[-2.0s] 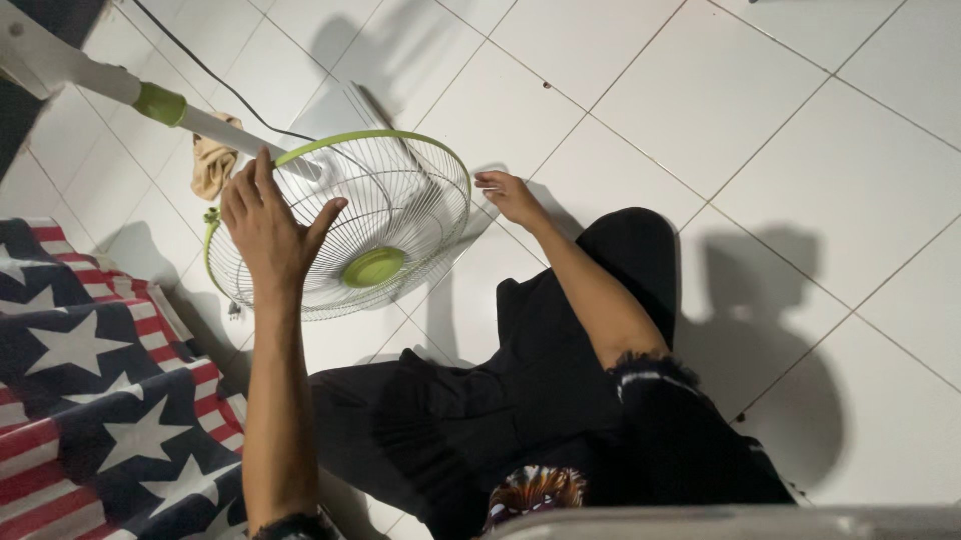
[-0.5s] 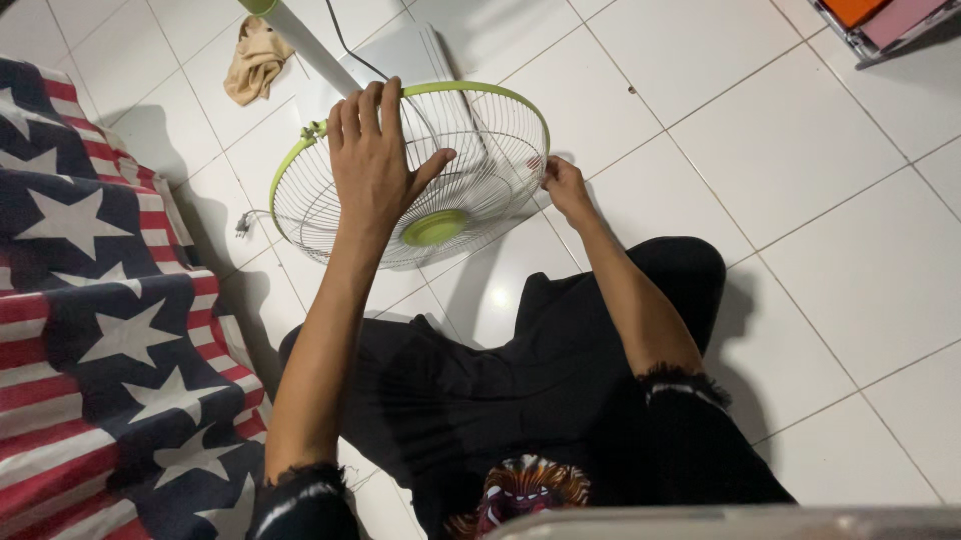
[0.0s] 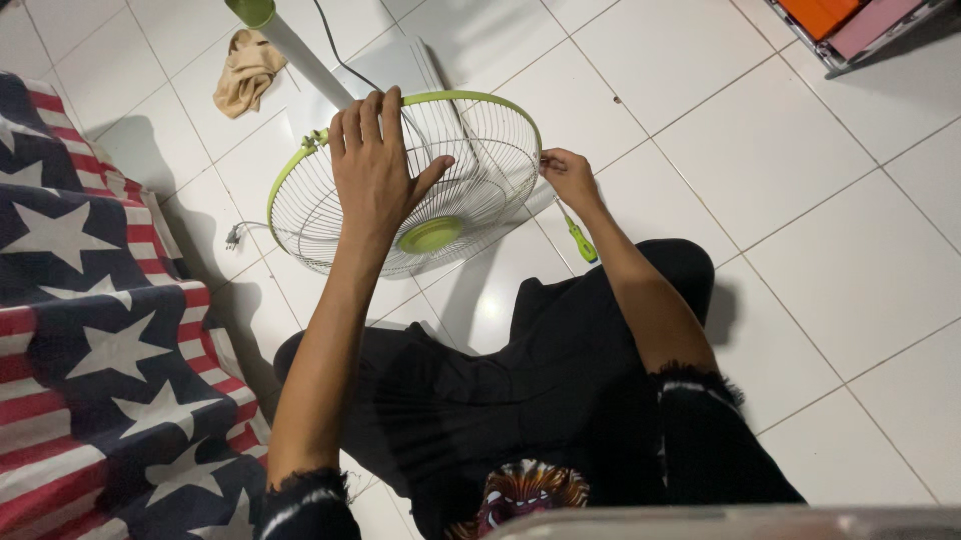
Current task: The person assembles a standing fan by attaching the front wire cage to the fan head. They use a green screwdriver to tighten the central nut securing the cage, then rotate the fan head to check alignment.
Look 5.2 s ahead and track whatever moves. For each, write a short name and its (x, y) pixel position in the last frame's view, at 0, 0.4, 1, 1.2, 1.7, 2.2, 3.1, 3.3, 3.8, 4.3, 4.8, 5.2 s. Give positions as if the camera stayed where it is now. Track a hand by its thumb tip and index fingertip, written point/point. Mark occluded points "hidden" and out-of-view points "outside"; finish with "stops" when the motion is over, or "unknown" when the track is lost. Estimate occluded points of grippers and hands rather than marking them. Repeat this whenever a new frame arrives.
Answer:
green screwdriver: (578, 237) (578, 237) (578, 237) (578, 237) (578, 237) (578, 237) (578, 237) (558, 220) (571, 67) (431, 120) (426, 123) (433, 117)
left hand: (455, 160)/(390, 91) (459, 164)/(393, 93) (462, 160)/(393, 73) (356, 132)/(295, 86) (348, 139)/(352, 151) (353, 140)/(352, 147) (361, 130)/(351, 124) (366, 131)/(357, 124) (378, 139)/(369, 132) stops
right hand: (542, 167)/(539, 157) (511, 105)/(501, 83) (475, 103)/(473, 115) (481, 108)/(479, 119) (508, 121)/(513, 134) (510, 123)/(513, 131) (566, 204)/(582, 198) (569, 221)/(575, 222) (598, 84)/(605, 69) (480, 118)/(471, 98) (478, 124)/(467, 102) (482, 117)/(472, 89)

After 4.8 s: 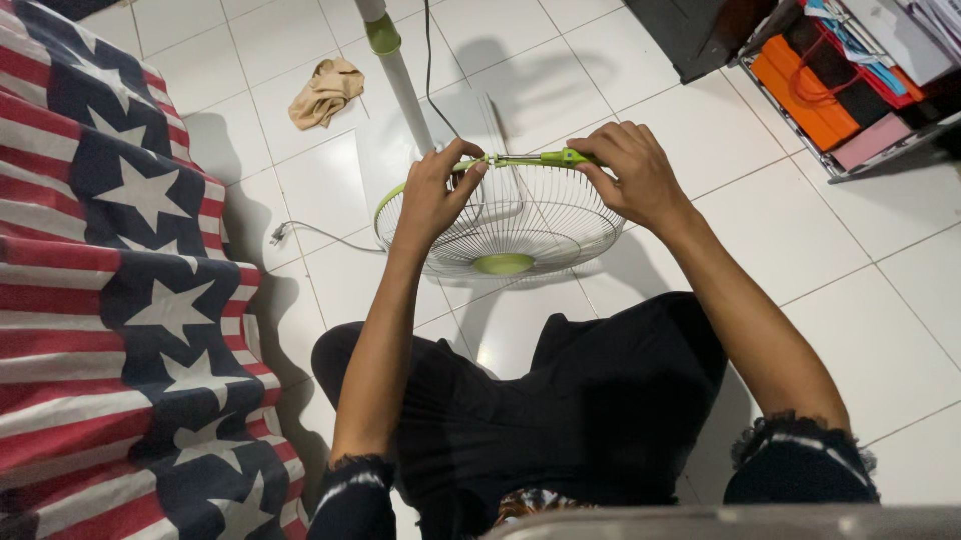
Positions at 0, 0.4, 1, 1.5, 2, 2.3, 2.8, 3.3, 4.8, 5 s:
green screwdriver: (553, 158) (555, 155) (557, 159) (558, 158) (559, 157) (558, 159) (559, 160) (557, 161) (579, 153) (580, 154)
left hand: (486, 166)/(477, 161) (489, 166)/(479, 162) (490, 167)/(481, 165) (490, 167)/(482, 165) (489, 168)/(479, 165) (491, 168)/(481, 165) (490, 168)/(482, 166) (491, 168)/(481, 164) (478, 170)/(454, 169) (468, 169)/(451, 166)
right hand: (578, 169)/(573, 149) (582, 163)/(578, 139) (576, 163)/(578, 146) (572, 174)/(585, 151) (569, 171)/(579, 157) (569, 180)/(577, 146) (564, 175)/(579, 156) (563, 175)/(577, 158) (573, 168)/(581, 180) (571, 171)/(584, 180)

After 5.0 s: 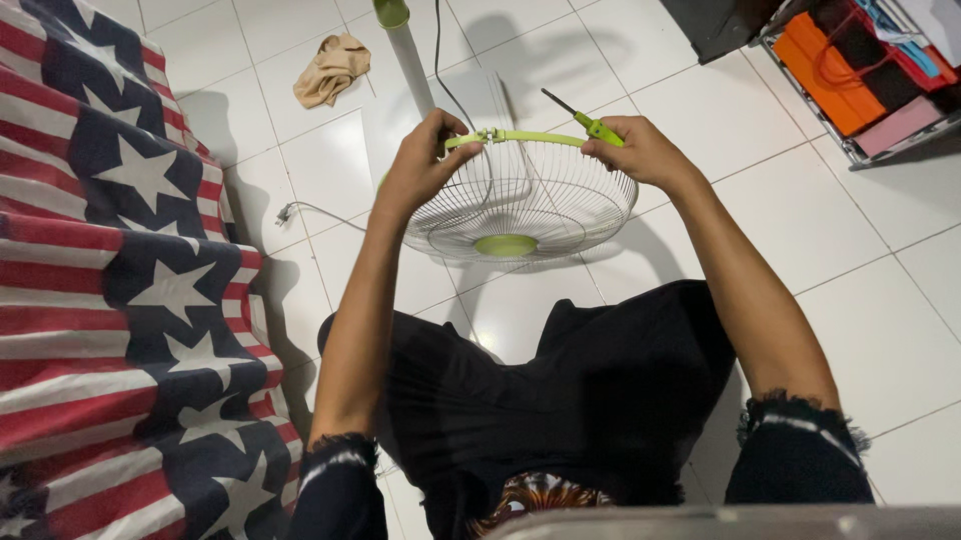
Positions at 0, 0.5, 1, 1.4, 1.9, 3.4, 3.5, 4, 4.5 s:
front wire fan cage with green rim: (508, 198) (512, 201) (506, 196) (499, 176) outside hidden hidden hidden hidden
green screwdriver: (590, 125) (602, 116) (612, 115) (609, 72) outside hidden hidden hidden hidden
left hand: (474, 143)/(457, 140) (395, 157)/(398, 186) (383, 155)/(388, 185) (363, 137)/(375, 170) outside unknown
right hand: (580, 148)/(593, 158) (588, 140)/(599, 148) (599, 128)/(604, 147) (595, 77)/(600, 103) outside unknown

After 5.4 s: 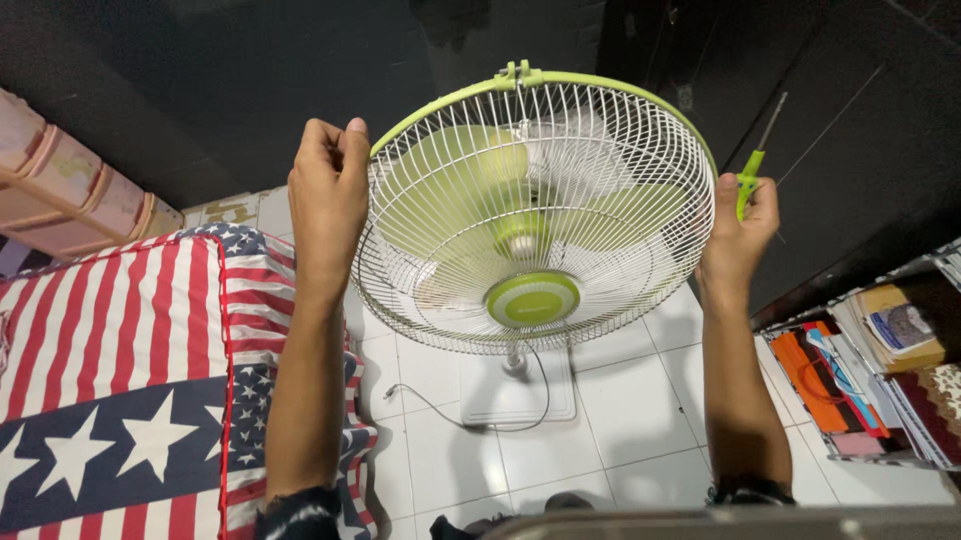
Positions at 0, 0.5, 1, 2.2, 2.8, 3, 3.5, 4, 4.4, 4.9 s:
front wire fan cage with green rim: (532, 218) (528, 212) (531, 206) (538, 218) (536, 217) (536, 218) (531, 216) (512, 226) (527, 233) (532, 230)
green screwdriver: (752, 166) (753, 171) (760, 175) (764, 174) (745, 158) (744, 157) (744, 159) (729, 191) (754, 222) (747, 247)
white and green standing fan: (522, 228) (522, 228) (522, 228) (526, 234) (523, 233) (527, 234) (533, 233) (522, 241) (536, 251) (538, 255)
left hand: (354, 125)/(351, 162) (351, 113)/(348, 163) (353, 102)/(353, 154) (382, 147)/(382, 156) (384, 147)/(383, 157) (386, 149)/(382, 157) (392, 145)/(391, 156) (370, 160)/(358, 159) (356, 205)/(352, 203) (350, 274)/(353, 252)
right hand: (731, 174)/(725, 192) (725, 180)/(724, 199) (732, 182)/(730, 205) (739, 183)/(729, 198) (726, 172)/(714, 197) (724, 166)/(723, 198) (726, 172)/(717, 178) (707, 205)/(703, 197) (733, 228)/(722, 220) (730, 251)/(721, 237)

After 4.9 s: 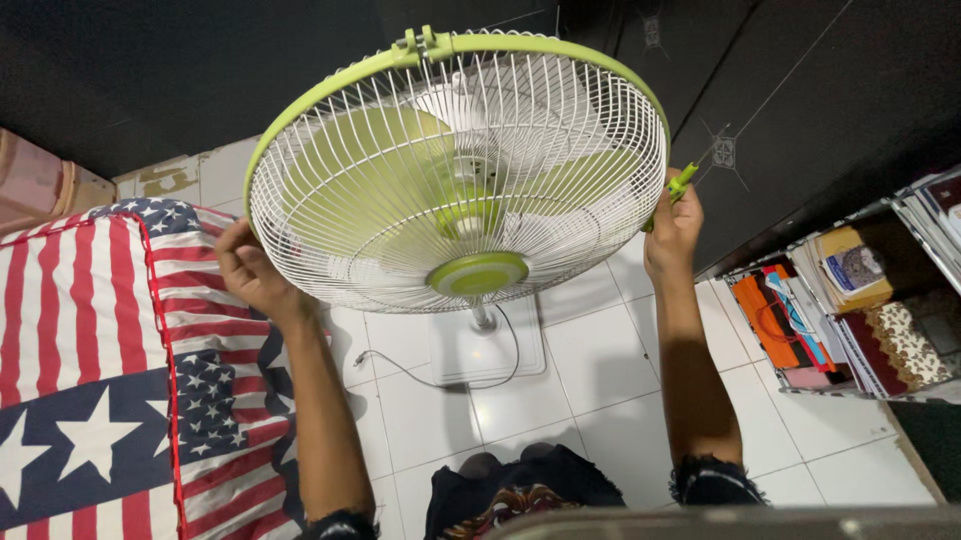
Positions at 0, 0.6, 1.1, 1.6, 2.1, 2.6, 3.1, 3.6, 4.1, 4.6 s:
front wire fan cage with green rim: (459, 180) (470, 180) (467, 185) (462, 171) (450, 151) (458, 156) (466, 162) (484, 180) (484, 186) (481, 193)
green screwdriver: (680, 181) (659, 215) (590, 282) (571, 282) (553, 269) (550, 273) (548, 271) (654, 251) (720, 191) (707, 176)
white and green standing fan: (468, 207) (472, 212) (473, 214) (470, 203) (460, 179) (465, 184) (471, 191) (475, 211) (474, 223) (473, 228)
left hand: (247, 249)/(252, 223) (329, 287)/(317, 270) (400, 303)/(392, 291) (467, 304)/(461, 289) (496, 298)/(496, 277) (506, 279)/(499, 267) (482, 300)/(459, 281) (281, 304)/(279, 286) (266, 284)/(262, 264) (264, 288)/(267, 264)
right hand: (664, 187)/(655, 173) (630, 228)/(631, 209) (589, 267)/(593, 256) (574, 263)/(577, 253) (558, 249)/(560, 240) (556, 256)/(552, 241) (557, 255)/(552, 243) (635, 249)/(639, 238) (678, 184)/(677, 163) (678, 175)/(668, 169)

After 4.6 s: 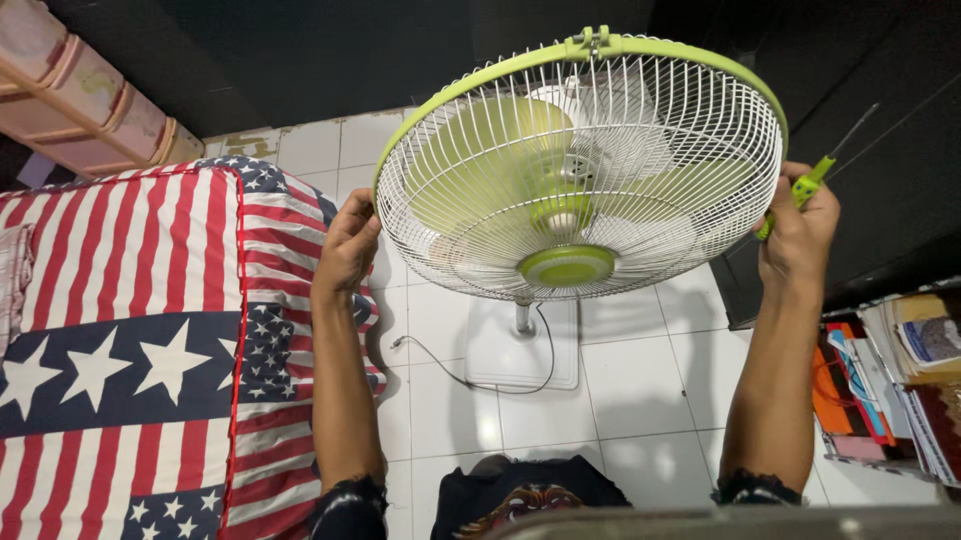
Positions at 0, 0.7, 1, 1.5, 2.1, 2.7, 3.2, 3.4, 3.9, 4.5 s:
front wire fan cage with green rim: (577, 174) (568, 171) (570, 167) (569, 166) (594, 169) (604, 156) (612, 175) (604, 198) (588, 246) (575, 263)
green screwdriver: (811, 180) (781, 221) (770, 229) (762, 237) (808, 239) (806, 201) (846, 204) (802, 233) (774, 346) (619, 430)
white and green standing fan: (563, 206) (560, 201) (561, 200) (560, 199) (580, 202) (591, 184) (609, 184) (608, 173) (625, 206) (630, 266)
left hand: (381, 215)/(386, 197) (386, 223)/(391, 213) (395, 224)/(396, 214) (394, 227)/(395, 216) (401, 230)/(389, 200) (438, 200)/(411, 159) (496, 152)/(431, 110) (501, 132)/(453, 105) (472, 95)/(467, 98) (554, 100)/(575, 92)
right hand: (781, 175)/(770, 171) (757, 210)/(755, 205) (746, 216)/(747, 208) (738, 222)/(738, 211) (802, 222)/(776, 209) (795, 194)/(782, 170) (798, 237)/(831, 142) (753, 258)/(778, 188) (711, 354)/(772, 288) (571, 402)/(661, 392)

